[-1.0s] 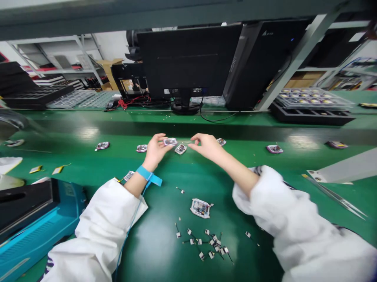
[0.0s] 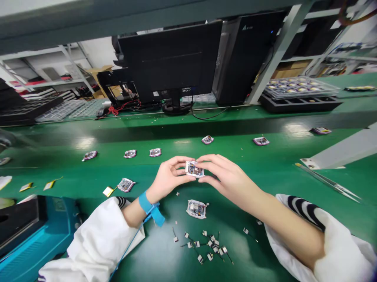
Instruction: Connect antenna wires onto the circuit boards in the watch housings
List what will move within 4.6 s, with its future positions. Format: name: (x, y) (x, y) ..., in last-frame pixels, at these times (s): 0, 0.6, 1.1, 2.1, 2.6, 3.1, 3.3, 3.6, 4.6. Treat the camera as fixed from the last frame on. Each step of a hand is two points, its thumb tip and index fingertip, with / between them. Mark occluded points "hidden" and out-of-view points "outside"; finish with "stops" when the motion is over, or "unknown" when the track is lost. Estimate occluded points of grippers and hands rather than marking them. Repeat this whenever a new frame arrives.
white watch housing: (195, 169) (199, 176) (200, 182) (201, 180) (202, 180) (201, 181) (193, 164) (175, 152) (159, 151)
purple watch housing: (207, 139) (207, 139) (207, 139) (207, 139) (207, 139) (207, 139) (207, 139) (188, 141) (218, 172)
black plastic pry stick: hidden hidden (216, 185) (221, 172) hidden hidden hidden hidden hidden
left hand: (196, 179)/(193, 161) (204, 188)/(198, 167) (206, 194)/(200, 174) (205, 192)/(197, 172) (206, 193)/(197, 172) (206, 195)/(197, 174) (195, 169)/(188, 158) (173, 145)/(173, 143) (214, 189)/(205, 154)
right hand: (200, 176)/(195, 167) (204, 174)/(202, 174) (204, 174)/(198, 171) (201, 170)/(201, 173) (203, 173)/(202, 172) (202, 176)/(206, 178) (199, 153)/(192, 151) (186, 139)/(185, 134) (218, 172)/(210, 165)

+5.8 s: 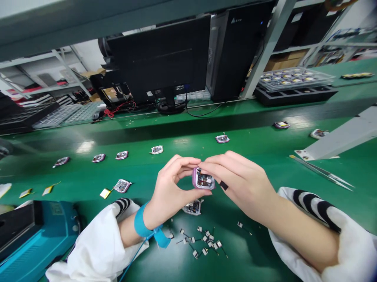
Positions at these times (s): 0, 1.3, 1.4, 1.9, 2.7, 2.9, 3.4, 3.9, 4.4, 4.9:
purple watch housing: (203, 179) (202, 180) (200, 180) (200, 172) (173, 151) stops
purple watch housing: (222, 139) (222, 139) (222, 139) (222, 139) (202, 170) (207, 178) (207, 172) (215, 177) stops
black plastic pry stick: (223, 185) hidden hidden hidden hidden hidden (242, 189) (238, 188) (233, 188) (229, 182)
left hand: (212, 195)/(201, 163) (211, 195)/(200, 164) (212, 196)/(200, 163) (207, 179)/(196, 160) (196, 157)/(203, 161) (207, 177)/(217, 172) (212, 195)/(201, 162) (219, 203)/(209, 168) (215, 199)/(205, 170) (214, 199)/(202, 170)
right hand: (212, 172)/(201, 168) (204, 170)/(202, 171) (203, 171)/(203, 172) (206, 158)/(202, 160) (208, 175)/(199, 160) (214, 184)/(201, 168) (213, 178)/(208, 174) (220, 181)/(218, 183) (214, 174)/(209, 174) (214, 168)/(210, 173)

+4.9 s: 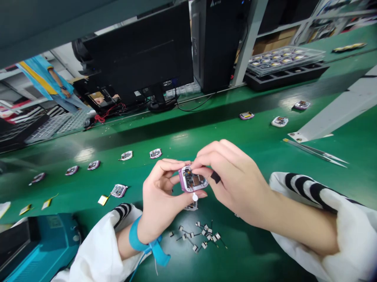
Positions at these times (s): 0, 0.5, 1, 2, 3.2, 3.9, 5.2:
purple watch housing: (193, 179) (192, 178) (196, 178) (183, 153) (175, 160) stops
white watch housing: (191, 205) (191, 205) (191, 205) (191, 205) (191, 205) (191, 205) (201, 176)
black plastic pry stick: (215, 177) (218, 179) (220, 181) hidden (211, 196) hidden (217, 172)
left hand: (204, 195)/(187, 168) (205, 200)/(186, 166) (209, 201)/(192, 169) (191, 159)/(181, 149) (191, 203)/(196, 199) (192, 193)/(195, 192) (201, 181)/(202, 179)
right hand: (199, 165)/(196, 170) (194, 169)/(197, 175) (201, 170)/(200, 173) (204, 168)/(196, 161) (191, 204)/(195, 200) (202, 192)/(201, 189) (206, 182)/(202, 169)

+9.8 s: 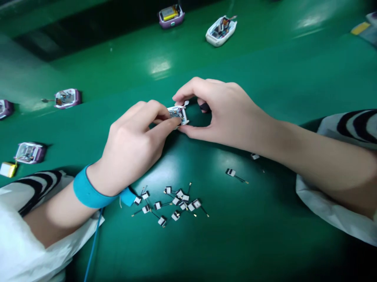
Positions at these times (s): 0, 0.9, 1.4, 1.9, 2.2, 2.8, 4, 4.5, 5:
black plastic pry stick: (204, 107) (204, 108) (203, 108) (203, 108) (203, 108) (203, 107) (204, 107) (210, 95) (215, 93)
right hand: (183, 124)/(178, 107) (182, 126)/(177, 107) (182, 125)/(176, 107) (181, 125)/(177, 107) (181, 125)/(178, 108) (182, 125)/(178, 108) (182, 126)/(179, 108) (183, 115)/(183, 93) (196, 108)/(190, 93)

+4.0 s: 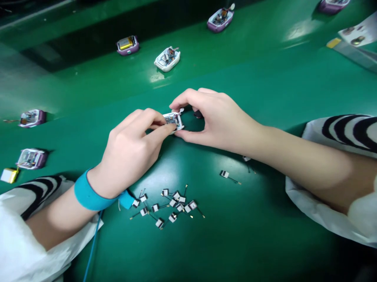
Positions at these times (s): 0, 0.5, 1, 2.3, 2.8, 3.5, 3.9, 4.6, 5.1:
black plastic pry stick: (198, 114) (202, 104) (205, 102) (178, 122) (176, 118) (180, 117) (185, 111) (189, 105) (188, 105)
left hand: (166, 132)/(175, 127) (168, 133)/(174, 129) (169, 134)/(174, 129) (167, 130)/(169, 134) (165, 131)/(171, 134) (164, 130)/(173, 131) (165, 130)/(176, 130) (168, 128)/(177, 124) (166, 129)/(172, 126)
right hand: (178, 131)/(174, 115) (178, 121)/(178, 101) (189, 115)/(184, 102) (174, 128)/(171, 123) (172, 119)/(170, 124) (175, 118)/(174, 125) (182, 108)/(181, 112) (183, 99)/(182, 109) (182, 100)/(182, 111)

